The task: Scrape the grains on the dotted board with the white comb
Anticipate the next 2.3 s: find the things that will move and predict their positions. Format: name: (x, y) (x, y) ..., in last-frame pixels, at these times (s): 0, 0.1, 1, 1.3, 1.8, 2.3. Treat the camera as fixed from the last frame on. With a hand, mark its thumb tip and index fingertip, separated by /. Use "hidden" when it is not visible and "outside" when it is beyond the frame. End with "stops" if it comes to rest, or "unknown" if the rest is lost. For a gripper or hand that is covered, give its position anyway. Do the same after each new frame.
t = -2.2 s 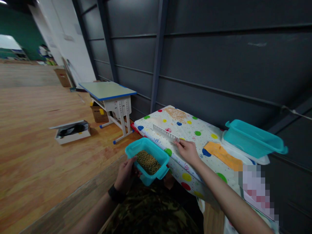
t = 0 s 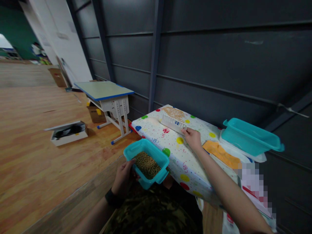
white slotted plastic comb: (173, 124) (174, 123) (169, 127) (168, 128) (166, 130) (165, 132)
right hand: (182, 129)/(184, 136) (182, 129)/(184, 135) (179, 131)/(181, 137) (178, 132)/(180, 138) (175, 134)/(181, 142) (174, 137)/(181, 145)

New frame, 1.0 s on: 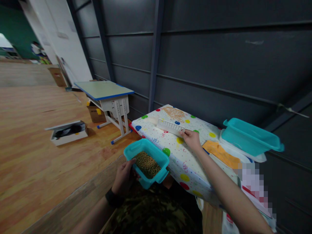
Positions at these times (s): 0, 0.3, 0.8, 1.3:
right hand: (180, 131)/(181, 137) (178, 132)/(180, 138) (175, 134)/(181, 142) (174, 137)/(181, 144)

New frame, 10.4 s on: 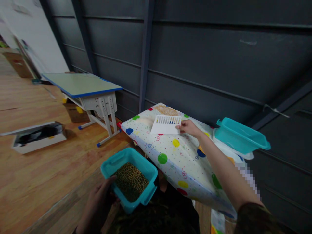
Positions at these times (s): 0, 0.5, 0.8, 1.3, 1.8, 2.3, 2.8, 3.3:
white slotted plastic comb: (166, 125) (166, 116) (170, 121) (166, 124) (176, 118) (159, 117) (150, 120) (146, 131)
small teal container of beans: (130, 179) (135, 177) (134, 177) (132, 181) (126, 179) (113, 171) (116, 154) (124, 153)
left hand: (118, 175)/(115, 189) (124, 175)/(119, 188) (122, 175)/(115, 189) (116, 178)/(110, 189) (110, 176)/(105, 183) (97, 170)/(94, 173) (107, 154)/(103, 166) (116, 151)/(113, 161)
right hand: (173, 128)/(176, 128) (172, 122)/(174, 122) (176, 126)/(178, 125) (173, 128)/(175, 129) (179, 124)/(180, 127) (163, 127)/(163, 133) (158, 126)/(163, 136) (156, 136)/(161, 148)

